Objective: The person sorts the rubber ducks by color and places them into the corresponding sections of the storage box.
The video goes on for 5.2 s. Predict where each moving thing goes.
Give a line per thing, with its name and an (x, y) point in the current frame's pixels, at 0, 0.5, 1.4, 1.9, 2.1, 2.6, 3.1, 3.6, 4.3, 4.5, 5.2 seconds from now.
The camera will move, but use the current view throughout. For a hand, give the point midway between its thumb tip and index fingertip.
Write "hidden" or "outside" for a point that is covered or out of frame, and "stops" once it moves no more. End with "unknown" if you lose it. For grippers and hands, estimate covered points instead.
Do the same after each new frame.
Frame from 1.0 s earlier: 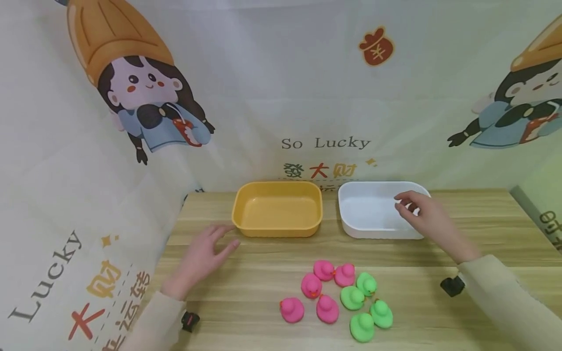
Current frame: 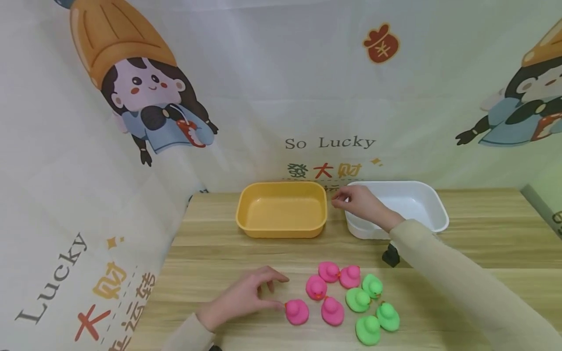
pink rubber duck: (297, 312) (297, 312) (280, 284) (269, 247) (268, 234) (265, 214) (264, 205) stops
left hand: (280, 285) (287, 298) (271, 275) (260, 241) (259, 229) (257, 209) (258, 200) (260, 198) (254, 201) (253, 199) (273, 236)

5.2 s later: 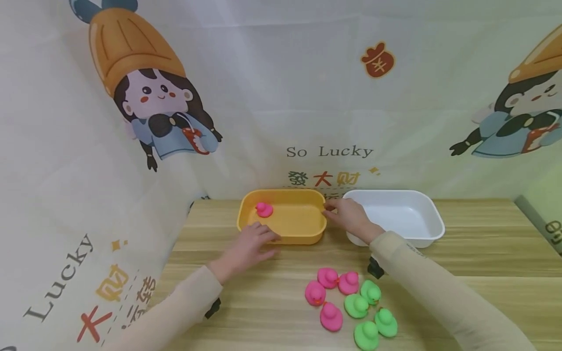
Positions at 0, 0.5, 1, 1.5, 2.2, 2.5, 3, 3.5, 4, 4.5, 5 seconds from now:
pink rubber duck: (315, 293) (315, 293) (315, 293) (315, 293) (312, 293) (306, 288) (294, 263) (287, 243) (278, 221) (276, 205) (281, 206)
left hand: (273, 241) (293, 265) (304, 279) (309, 286) (306, 285) (301, 279) (290, 256) (282, 238) (275, 217) (274, 203) (278, 202)

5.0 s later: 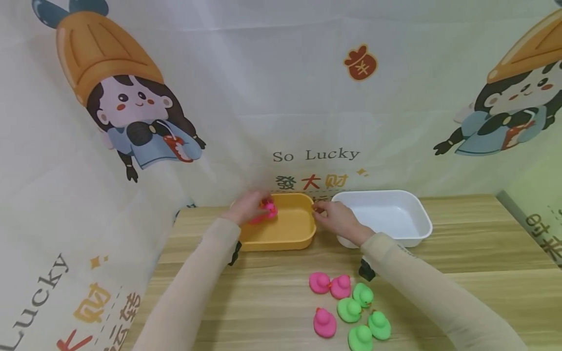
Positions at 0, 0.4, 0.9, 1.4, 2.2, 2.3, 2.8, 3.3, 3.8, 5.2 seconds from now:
pink rubber duck: (319, 283) (319, 283) (319, 283) (319, 283) (319, 283) (319, 283) (319, 283) (319, 283) (320, 282) (269, 236)
left hand: (267, 206) (268, 209) (266, 210) (265, 208) (284, 246) (286, 253) (301, 273) (311, 273) (315, 273) (265, 230)

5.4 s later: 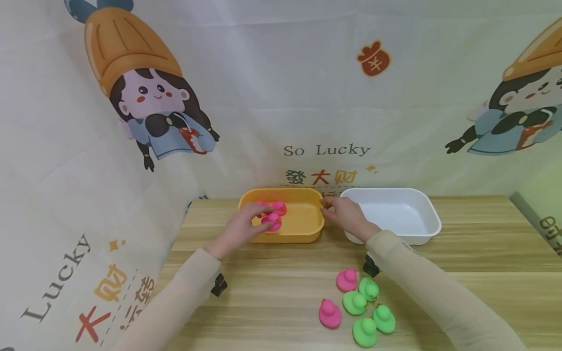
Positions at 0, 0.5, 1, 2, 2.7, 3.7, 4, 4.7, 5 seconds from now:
pink rubber duck: (272, 221) (265, 216) (258, 221) stops
pink rubber duck: (329, 314) (329, 314) (329, 314) (329, 314) (329, 314) (329, 314) (331, 314) (326, 310) (319, 299)
left hand: (270, 215) (263, 210) (257, 212) (258, 212) (282, 235) (313, 295) (315, 303) (314, 299) (309, 288)

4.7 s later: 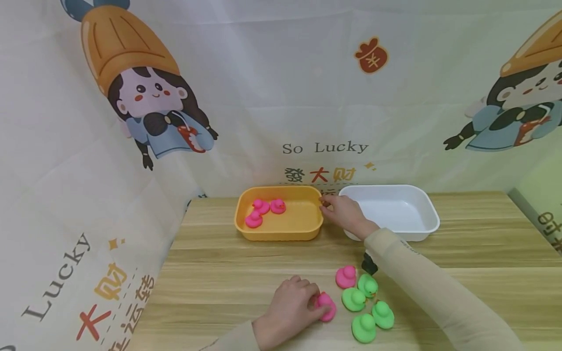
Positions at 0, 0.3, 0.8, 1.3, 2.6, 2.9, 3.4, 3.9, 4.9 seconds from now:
pink rubber duck: (325, 307) (319, 296) (297, 254) (275, 217) (269, 221) stops
left hand: (313, 296) (308, 285) (289, 247) (269, 215) (265, 214) (264, 213) (273, 219) (295, 241) (333, 267)

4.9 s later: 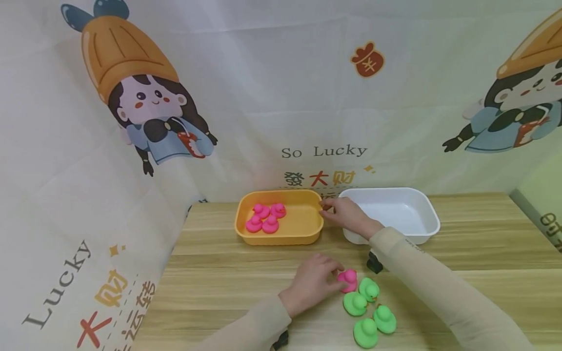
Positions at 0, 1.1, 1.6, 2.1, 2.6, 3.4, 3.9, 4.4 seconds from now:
pink rubber duck: (348, 281) (334, 268) (321, 251) (306, 235) (290, 218) (287, 222) stops
left hand: (334, 270) (325, 259) (312, 244) (299, 229) (285, 213) stops

